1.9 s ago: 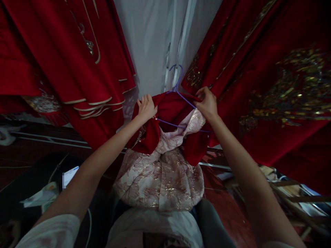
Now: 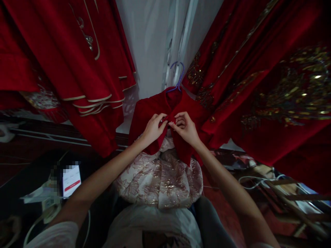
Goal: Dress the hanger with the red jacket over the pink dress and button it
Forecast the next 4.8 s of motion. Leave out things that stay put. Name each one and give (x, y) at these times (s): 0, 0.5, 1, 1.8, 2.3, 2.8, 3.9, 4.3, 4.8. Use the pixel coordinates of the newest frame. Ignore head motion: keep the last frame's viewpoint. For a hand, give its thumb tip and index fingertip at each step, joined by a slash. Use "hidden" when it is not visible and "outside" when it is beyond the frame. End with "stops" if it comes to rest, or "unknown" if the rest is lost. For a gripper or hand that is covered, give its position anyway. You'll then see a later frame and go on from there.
right hand: (171, 124)/(176, 118) (171, 123)/(172, 119) (173, 122)/(172, 120) (172, 121)/(168, 117) (171, 121)/(171, 120) stops

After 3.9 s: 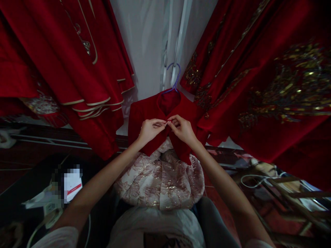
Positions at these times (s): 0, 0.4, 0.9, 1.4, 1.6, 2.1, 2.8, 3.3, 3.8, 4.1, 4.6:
right hand: (169, 122)/(168, 121) (170, 124)/(167, 121) (170, 123)/(167, 121) (169, 122)/(167, 122) (170, 122)/(167, 122) (169, 122)/(168, 121) (169, 123)/(168, 122) (169, 123)/(168, 121) (169, 121)/(168, 120) (169, 122)/(168, 120) (163, 138)/(172, 127)

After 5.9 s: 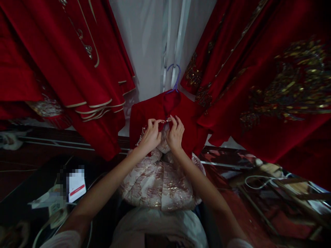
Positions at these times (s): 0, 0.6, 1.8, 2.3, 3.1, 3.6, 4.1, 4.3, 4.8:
red jacket: (166, 120) (167, 121) (166, 125) (166, 128) (165, 126) stops
left hand: (158, 133)/(163, 121) (164, 132)/(170, 130) (176, 138)/(175, 134) (156, 128)/(159, 130) (152, 125)/(151, 124) (148, 130)/(145, 127) (146, 130)/(144, 127) (145, 128)/(143, 127) (149, 129)/(148, 127)
right hand: (171, 128)/(171, 117) (178, 129)/(178, 126) (176, 129)/(175, 121) (167, 139)/(166, 135) (161, 135)/(165, 130) (165, 132)/(164, 127) (156, 132)/(153, 128) (155, 130)/(152, 126) (150, 127)/(147, 125)

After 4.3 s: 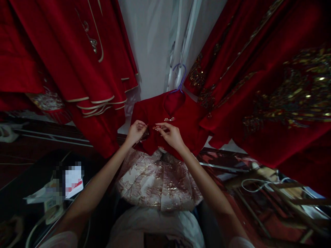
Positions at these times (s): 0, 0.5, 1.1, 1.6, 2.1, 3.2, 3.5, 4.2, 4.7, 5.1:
left hand: (148, 127)/(145, 126) (152, 129)/(150, 126) (151, 131)/(149, 128) (148, 149)/(153, 142) (146, 145)/(146, 144) (158, 150)/(155, 146) (159, 150)/(157, 148) (156, 149)/(155, 145) (160, 152)/(156, 151) (160, 150)/(156, 150)
right hand: (158, 129)/(155, 126) (153, 127)/(150, 125) (156, 128)/(153, 125) (163, 149)/(162, 144) (163, 150)/(165, 148) (160, 147)/(163, 146) (161, 148)/(163, 147) (165, 148)/(166, 140) (165, 147)/(164, 146) (162, 153)/(161, 145)

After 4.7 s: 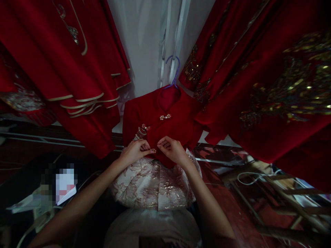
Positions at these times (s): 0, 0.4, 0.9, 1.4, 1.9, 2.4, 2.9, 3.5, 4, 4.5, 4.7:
red jacket: (162, 126) (162, 125) (161, 125) (163, 126) (162, 125) (163, 127) (165, 126) (164, 128) (163, 129) (168, 112) (167, 111)
left hand: (154, 152)/(150, 150) (154, 150)/(150, 150) (157, 152)/(155, 152) (147, 132)/(148, 131) (148, 131)/(149, 129) (154, 121)/(158, 121) (170, 121)/(170, 120) (167, 121)/(171, 123) (160, 121)/(158, 120) unknown
right hand: (159, 146)/(158, 145) (156, 152)/(155, 144) (156, 153)/(156, 146) (161, 157)/(159, 152) (157, 158)/(155, 152) (160, 164)/(162, 160) (171, 162)/(173, 161) (170, 146)/(166, 144) (163, 112)/(171, 107) (189, 108)/(198, 100) (192, 103)/(200, 98)

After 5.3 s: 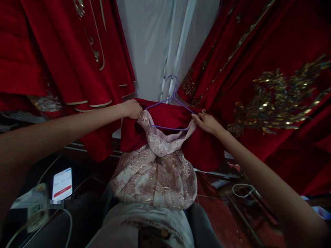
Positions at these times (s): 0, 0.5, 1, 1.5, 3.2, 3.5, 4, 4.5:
red jacket: (167, 121) (165, 121) (164, 127) (138, 136) stops
pink brocade dress: (157, 167) (155, 171) (152, 171) (155, 170) (165, 167) (165, 167) (162, 166) (162, 166)
left hand: (140, 115)/(138, 114) (141, 116)/(140, 116) (140, 114)/(140, 113) (146, 114)/(143, 113) (163, 137)/(163, 138) (169, 138)/(169, 137) (166, 137)/(167, 136) (164, 136)/(162, 138)
right hand: (193, 115)/(196, 121) (194, 122)/(202, 124) (200, 126)/(202, 124) (201, 117)/(200, 115) unknown

